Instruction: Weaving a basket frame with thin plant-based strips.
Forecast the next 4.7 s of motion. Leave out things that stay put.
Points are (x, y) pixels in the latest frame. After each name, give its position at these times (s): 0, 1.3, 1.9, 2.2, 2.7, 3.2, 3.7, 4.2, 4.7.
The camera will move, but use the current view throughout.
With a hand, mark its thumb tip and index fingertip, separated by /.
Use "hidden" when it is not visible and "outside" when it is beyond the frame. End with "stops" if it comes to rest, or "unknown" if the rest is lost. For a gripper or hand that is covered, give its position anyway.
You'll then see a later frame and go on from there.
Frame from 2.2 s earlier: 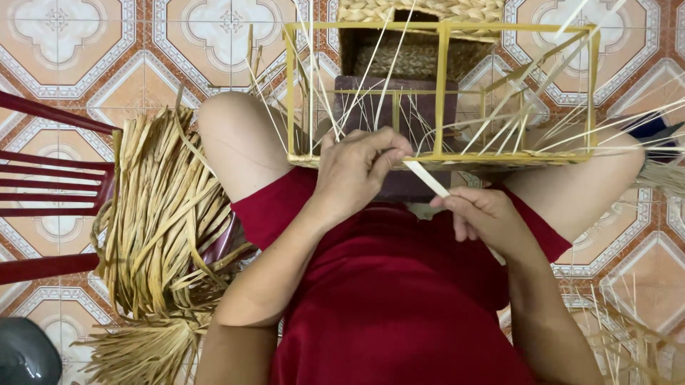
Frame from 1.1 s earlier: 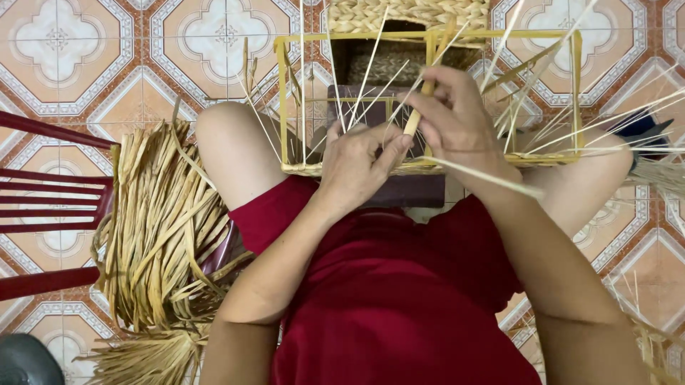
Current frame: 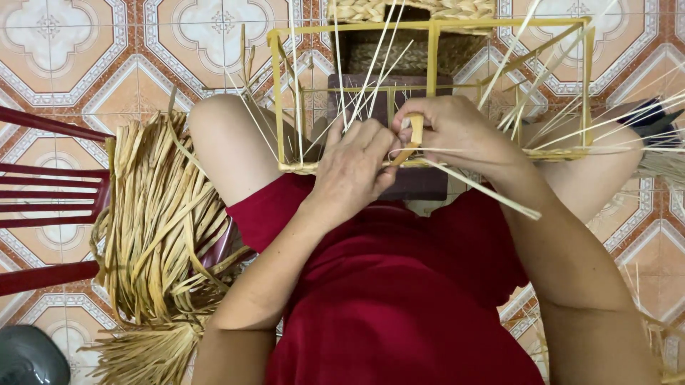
yellow wire basket frame with spokes: (431, 96) (427, 99) (427, 100) (428, 98) (426, 99) (410, 106) (421, 94) (427, 89) (428, 95)
flat dried water hyacinth strip: (415, 122) (426, 195) (407, 209) (448, 202) (425, 81) (417, 109) (432, 117) (437, 110) (427, 114)
left hand: (389, 168)/(392, 146) (399, 156)/(385, 156) (400, 157)/(387, 158) (396, 157)/(388, 157) (399, 154)/(392, 159) (393, 160)/(387, 156) (405, 199)/(396, 177) (405, 163)/(399, 154) (395, 167)/(395, 151)
right hand: (393, 143)/(397, 137) (454, 224)/(438, 233) (412, 176)/(387, 185) (443, 197)/(433, 214) (449, 163)/(433, 150) (416, 107)/(406, 93) (432, 120)/(422, 111) (433, 118)/(421, 110) (421, 123)/(414, 116)

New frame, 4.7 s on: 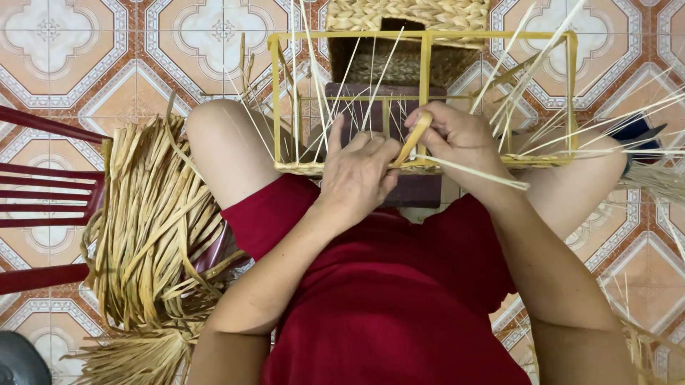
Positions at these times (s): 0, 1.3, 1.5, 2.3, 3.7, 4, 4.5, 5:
flat dried water hyacinth strip: (423, 121) (410, 134) (407, 131) (438, 181) (429, 98) (426, 119) (428, 136) (418, 147)
left hand: (392, 172)/(392, 156) (394, 156)/(389, 157) (392, 152)/(386, 163) (397, 166)/(412, 152) (411, 152)/(402, 160) (405, 174)/(398, 156) (399, 169)/(394, 153) (401, 168)/(395, 150)
right hand: (417, 130)/(410, 123) (414, 159)/(413, 142) (444, 160)/(439, 153) (466, 197)/(452, 190) (433, 121)/(418, 103) (435, 105)/(429, 98) (421, 131)/(415, 129) (412, 153)/(408, 143)

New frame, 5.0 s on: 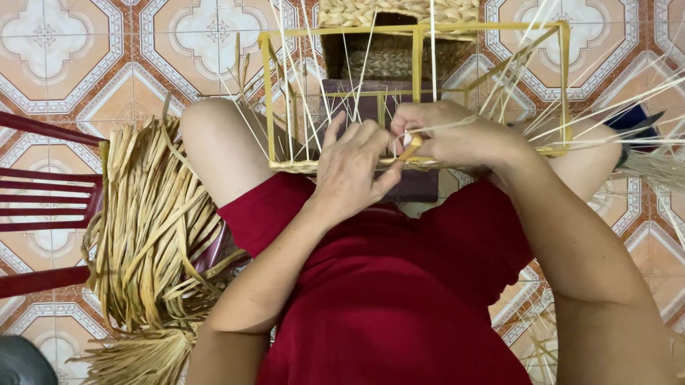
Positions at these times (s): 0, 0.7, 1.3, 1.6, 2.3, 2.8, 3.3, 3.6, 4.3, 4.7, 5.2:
flat dried water hyacinth strip: (413, 144) (410, 136) (416, 204) (448, 167) (427, 119) (415, 134) (428, 140) (417, 147) (413, 145) (411, 143) (412, 193)
left hand: (396, 166)/(389, 148) (401, 153)/(392, 154) (402, 154)/(394, 153) (408, 169)/(406, 153) (402, 171)/(397, 151) (397, 168)/(396, 151) (398, 165)/(395, 149) (398, 161)/(388, 142) (399, 165)/(395, 153) (401, 158)/(396, 155) (408, 156)/(392, 153)
right hand: (407, 151)/(403, 140) (406, 173)/(393, 178) (419, 183)/(406, 184) (455, 159)/(436, 171) (430, 93)/(426, 92) (415, 124)/(405, 116) (418, 138)/(405, 132) (407, 146)/(417, 147) (422, 154)/(404, 135) (408, 174)/(414, 166) (425, 218)/(423, 218)

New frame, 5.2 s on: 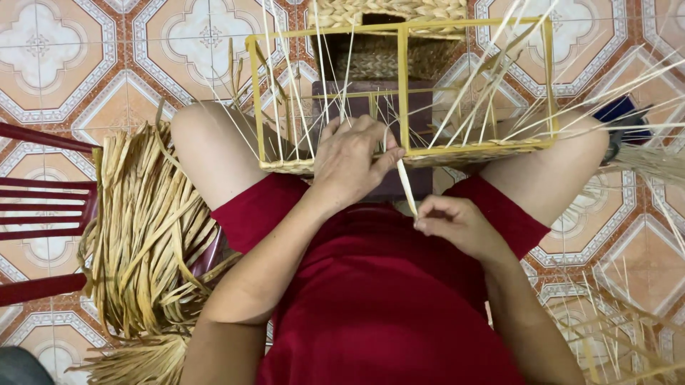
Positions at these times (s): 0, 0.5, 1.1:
flat dried water hyacinth strip: (407, 188) (436, 170) (428, 130)
left hand: (401, 151)/(385, 149) (396, 145)/(381, 147) (415, 156)/(410, 130)
right hand: (421, 213)/(419, 214) (450, 169)/(446, 186) (459, 126)/(435, 122)

